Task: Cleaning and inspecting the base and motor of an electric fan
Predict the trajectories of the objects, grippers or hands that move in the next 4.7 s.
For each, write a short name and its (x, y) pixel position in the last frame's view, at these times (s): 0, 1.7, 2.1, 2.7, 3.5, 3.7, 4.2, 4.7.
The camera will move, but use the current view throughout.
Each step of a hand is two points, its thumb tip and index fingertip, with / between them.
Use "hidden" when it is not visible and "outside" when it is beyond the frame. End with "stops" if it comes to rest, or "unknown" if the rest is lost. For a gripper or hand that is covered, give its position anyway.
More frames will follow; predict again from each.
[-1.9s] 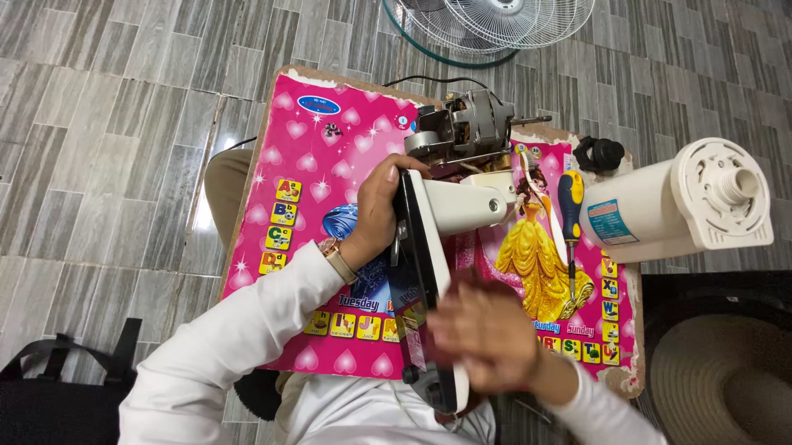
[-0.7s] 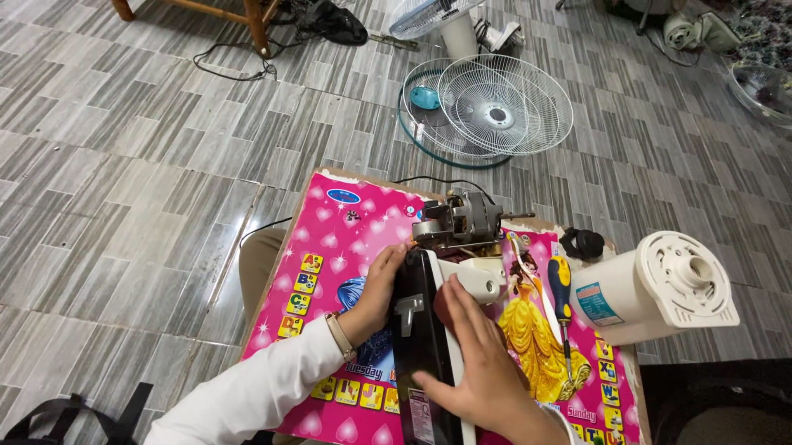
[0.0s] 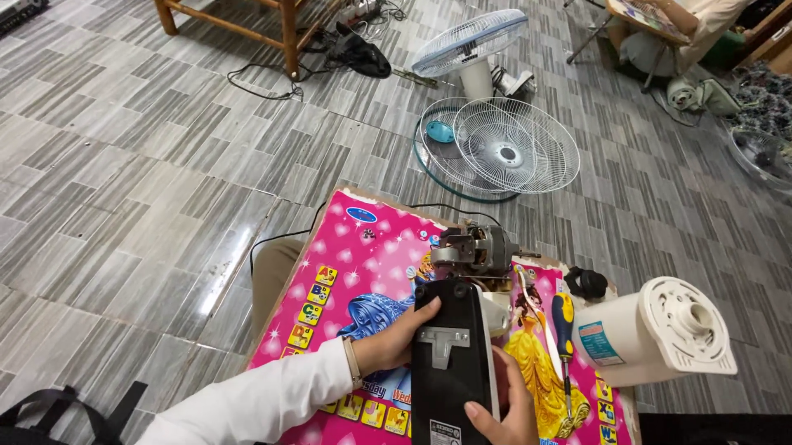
black and white fan base with attached motor: (452, 344) (495, 381) (482, 392) (460, 392) (496, 389) (496, 389) (483, 386) (485, 386)
maroon cloth: (500, 377) outside (585, 423) (507, 402) (553, 404) (551, 405) (525, 419) (521, 426)
left hand: (436, 302)/(456, 305) (481, 363)/(496, 307) (478, 365)/(504, 321) (481, 376)/(507, 317) (489, 381)/(511, 318) (488, 380)/(511, 318) (481, 408)/(511, 319) (485, 406)/(514, 320)
right hand: (472, 409)/(485, 349) (684, 440)/(653, 406) (634, 444)/(647, 397) (501, 365)/(491, 324) (545, 360)/(548, 344) (538, 355)/(544, 339) (506, 361)/(512, 348) (511, 365)/(519, 352)

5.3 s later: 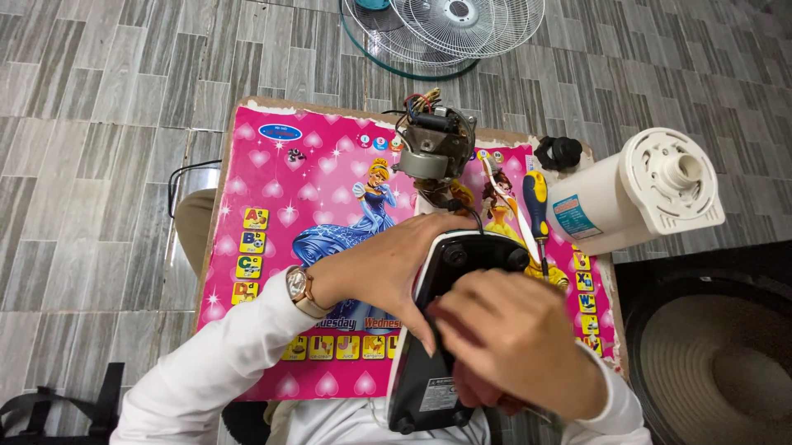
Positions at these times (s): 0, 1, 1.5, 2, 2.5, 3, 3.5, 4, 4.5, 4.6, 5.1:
black and white fan base with attached motor: (439, 294) (439, 287) (460, 307) (454, 305) stops
maroon cloth: (470, 365) (460, 333) (505, 330) (504, 315) (503, 314) (504, 314) (503, 314) (502, 314) (501, 315) (501, 315) (487, 306)
left hand: (425, 352)/(471, 226) (437, 333)/(471, 226) (441, 324)/(471, 222) (421, 299)/(465, 222) (415, 291)/(461, 221) (422, 293)/(463, 225) (423, 292)/(462, 222) (422, 282)/(464, 224) (423, 271)/(463, 224) (419, 277)/(463, 224) (445, 320)/(473, 228)
right hand: (441, 316)/(446, 299) (446, 310)/(449, 292) (499, 283)/(502, 263) (479, 276)/(475, 207) (477, 276)/(476, 209) (477, 276)/(477, 209) (477, 276)/(477, 210) (478, 276)/(477, 211) (476, 276)/(476, 211) (476, 276)/(477, 211) (482, 300)/(494, 275)

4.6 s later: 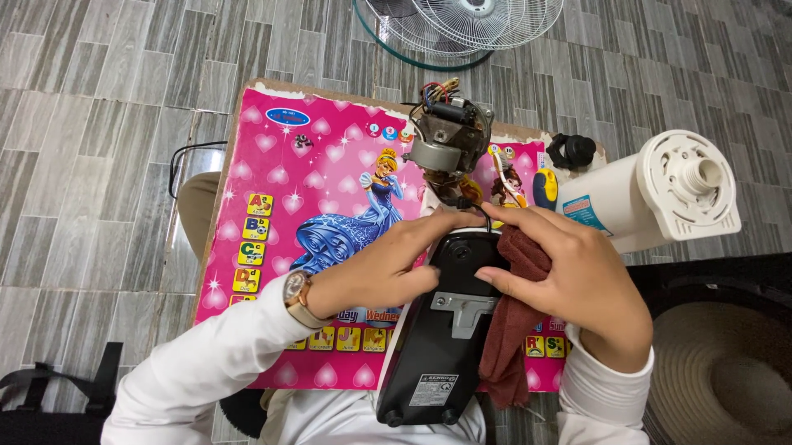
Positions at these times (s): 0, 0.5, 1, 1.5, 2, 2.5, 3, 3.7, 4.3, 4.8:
black and white fan base with attached motor: (460, 304) (462, 304) (446, 301) (442, 307) (461, 308) (461, 307) (461, 306) (457, 305) (467, 308) (468, 310)
maroon cloth: (510, 319) (498, 309) (474, 366) (473, 374) (510, 328) (506, 329) (505, 329) (503, 328) (515, 321) (517, 324)
left hand: (428, 276)/(476, 224) (452, 321)/(486, 227) (447, 319)/(483, 231) (442, 319)/(485, 233) (432, 299)/(485, 232) (429, 290)/(484, 234) (430, 290)/(482, 234) (432, 273)/(477, 231) (457, 299)/(482, 232) (458, 299)/(483, 235)
right hand: (486, 277)/(490, 210) (492, 303)/(506, 278) (465, 287)/(464, 271) (453, 305)/(452, 289) (481, 293)/(499, 208) (476, 294)/(498, 207) (476, 293)/(499, 208) (470, 293)/(492, 209) (490, 276)/(496, 220) (502, 274)/(504, 220)

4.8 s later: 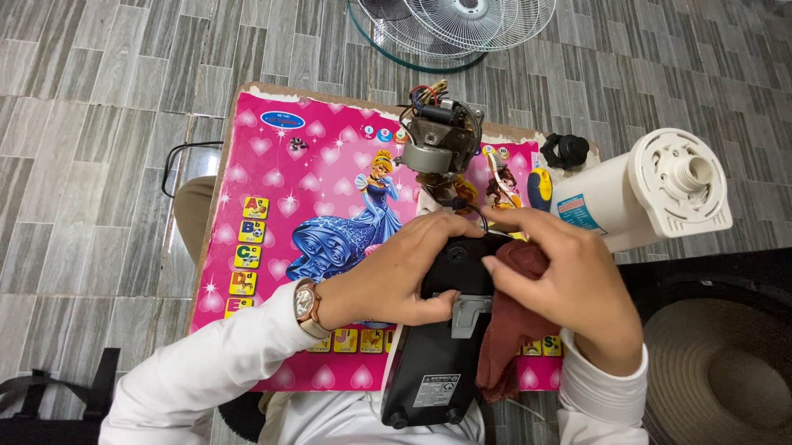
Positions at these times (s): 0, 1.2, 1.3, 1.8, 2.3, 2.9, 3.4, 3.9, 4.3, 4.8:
black and white fan base with attached motor: (462, 307) (455, 311) (447, 312) (441, 305) (443, 305) stops
maroon cloth: (510, 319) (497, 285) (495, 297) (489, 269) (494, 266) (497, 282) stops
left hand: (451, 296)/(474, 231) (445, 297)/(460, 215) (443, 299)/(463, 219) (433, 298)/(462, 224) (429, 297)/(457, 230) (432, 299)/(457, 234) (433, 301)/(460, 233) (428, 302)/(459, 235) (433, 301)/(461, 235) (435, 298)/(460, 232)
right hand: (494, 270)/(495, 216) (465, 258)/(477, 199) (473, 249)/(483, 203) (480, 236)/(497, 193) (491, 300)/(475, 202) (508, 305)/(475, 225) (496, 290)/(487, 209) (489, 281)/(497, 213) (488, 280)/(498, 212) (487, 293)/(481, 215)

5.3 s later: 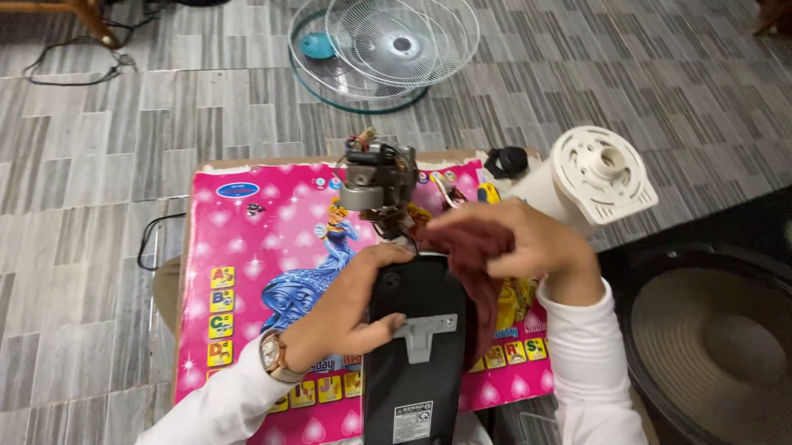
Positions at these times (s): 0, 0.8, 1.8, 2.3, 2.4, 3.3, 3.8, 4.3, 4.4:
black and white fan base with attached motor: (418, 328) (417, 330) (402, 338) (405, 334) (406, 335) (407, 328) (418, 328) stops
maroon cloth: (473, 266) (446, 250) (451, 311) (448, 338) (448, 339) (446, 326) (519, 314) (491, 347) (491, 347)
right hand: (490, 275)/(436, 230) (440, 282)/(401, 223) (452, 342)/(444, 299) (452, 363)/(432, 335) (446, 362)/(434, 335) (433, 342)/(428, 318) (520, 303)/(533, 261) (470, 368)/(469, 343) (468, 366)/(467, 343)

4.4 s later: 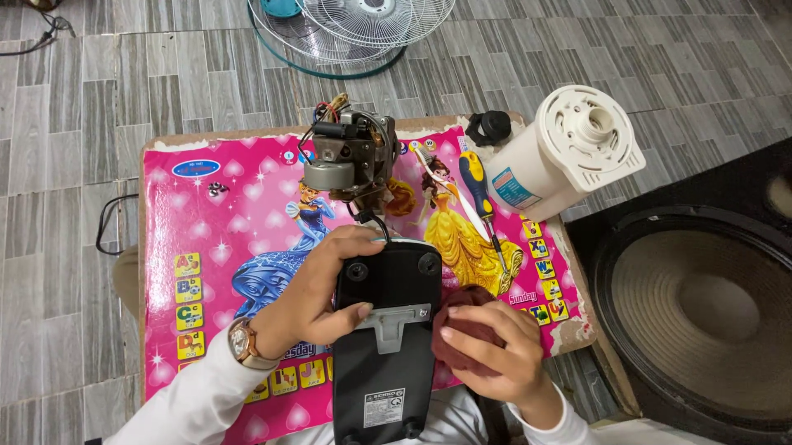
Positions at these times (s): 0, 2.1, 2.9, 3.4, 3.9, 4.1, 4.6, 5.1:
maroon cloth: (468, 331) hidden (534, 216) (504, 204) (502, 202) (507, 212) (484, 197) (476, 199)
left hand: (364, 311)/(379, 248) (365, 315)/(365, 217) (360, 313)/(365, 223) (359, 310)/(366, 224) stops

